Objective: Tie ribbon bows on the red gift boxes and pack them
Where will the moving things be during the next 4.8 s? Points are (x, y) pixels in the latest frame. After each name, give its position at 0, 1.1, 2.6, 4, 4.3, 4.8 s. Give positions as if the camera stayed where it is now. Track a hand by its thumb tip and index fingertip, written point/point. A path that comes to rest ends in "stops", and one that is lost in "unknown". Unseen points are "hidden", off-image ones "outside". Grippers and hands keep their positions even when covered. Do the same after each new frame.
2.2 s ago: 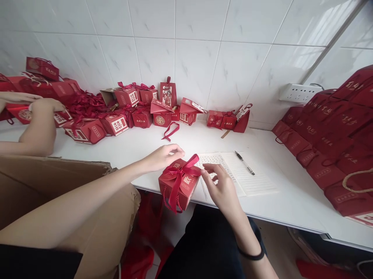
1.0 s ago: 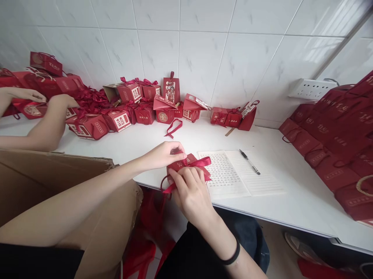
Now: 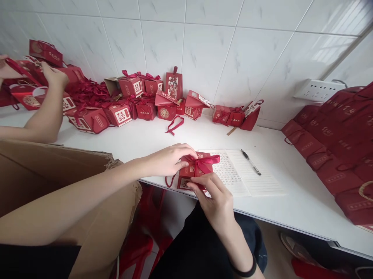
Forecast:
left hand: (186, 163)/(198, 160) (196, 162)/(194, 163) (198, 164)/(195, 165) (192, 152)/(187, 157) (189, 152)/(185, 161) (184, 153)/(183, 163)
right hand: (192, 183)/(190, 182) (224, 173)/(220, 186) (193, 187)/(188, 180) (208, 155)/(214, 171) (209, 156)/(215, 172) (213, 156)/(216, 171)

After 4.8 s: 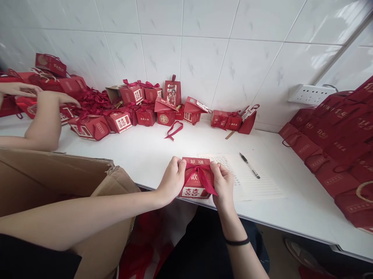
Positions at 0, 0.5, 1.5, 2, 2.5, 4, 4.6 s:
red gift box with ribbon bow: (196, 178) (196, 177) (198, 177) (198, 174) (197, 174) (199, 178) (204, 170)
left hand: (183, 159)/(182, 168) (182, 159)/(182, 168) (186, 161)/(183, 170) (198, 166)/(199, 166) (200, 169)/(199, 172) (189, 157)/(183, 169) (193, 155)/(187, 159)
right hand: (212, 161)/(215, 175) (213, 162)/(216, 176) (227, 166)/(230, 179) (185, 186)/(179, 182) (183, 187)/(178, 189) (217, 164)/(219, 179) (202, 186)/(223, 155)

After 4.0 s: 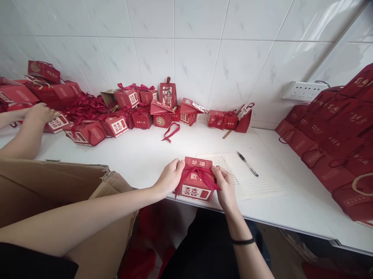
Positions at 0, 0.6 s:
red gift box with ribbon bow: (196, 179) (201, 172)
left hand: (185, 159)/(180, 171) (188, 157)/(183, 161)
right hand: (213, 165)/(216, 179) (200, 187)/(219, 156)

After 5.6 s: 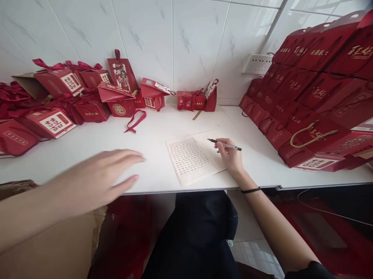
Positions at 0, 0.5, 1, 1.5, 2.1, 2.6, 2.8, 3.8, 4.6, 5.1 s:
red gift box with ribbon bow: (49, 122) (49, 122) (49, 122) (49, 122) (49, 122) (49, 122) (49, 122) hidden hidden (117, 154)
black and clear pen: (225, 144) (231, 155) (225, 154) (222, 154) (221, 156) (224, 165) (217, 157) (207, 146) stops
left hand: (147, 178)/(156, 164) (169, 189)/(180, 171) (166, 193)/(179, 174) (168, 193)/(180, 175) (167, 193)/(181, 175) (168, 182)/(176, 163) (151, 158)/(154, 148) unknown
right hand: (218, 143)/(218, 143) (210, 147)/(212, 149) (205, 156)/(213, 164) (205, 161)/(213, 165) (204, 160)/(213, 164) (206, 154)/(210, 156) (208, 149)/(208, 146) unknown

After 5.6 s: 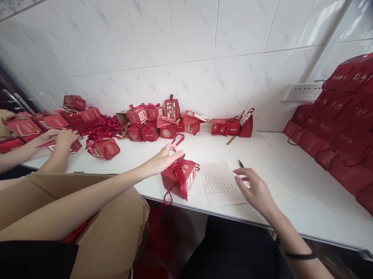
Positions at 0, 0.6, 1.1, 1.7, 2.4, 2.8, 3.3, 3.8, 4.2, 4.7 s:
red gift box with ribbon bow: (179, 178) (193, 197) (208, 194) (205, 196) (204, 197) (206, 198) (206, 200) (203, 198) (204, 198) (207, 199)
left hand: (183, 155)/(178, 147) (183, 207)/(198, 172) (196, 180)/(196, 166) (205, 187)/(207, 181) (204, 184)/(201, 186) (204, 185)/(204, 185) (205, 186)/(205, 186) (196, 177)/(192, 178) (194, 174)/(186, 183) (192, 177)/(185, 188)
right hand: (237, 176)/(233, 174) (193, 213)/(205, 172) (230, 194)/(230, 197) (222, 197)/(228, 218) (220, 207)/(228, 229) (187, 237)/(194, 258) (184, 230)/(187, 255) (212, 171)/(226, 193) (220, 180)/(226, 198) (226, 185)/(230, 206)

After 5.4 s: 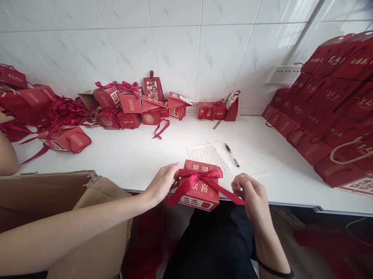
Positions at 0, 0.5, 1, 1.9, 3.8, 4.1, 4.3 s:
red gift box with ribbon bow: (198, 186) (197, 181) (214, 182) outside hidden outside hidden
left hand: (180, 162)/(176, 177) (185, 161)/(181, 167) (195, 209)/(201, 194) outside unknown
right hand: (236, 175)/(235, 188) (199, 199)/(218, 160) (207, 202)/(250, 170) (181, 231)/(183, 234) unknown

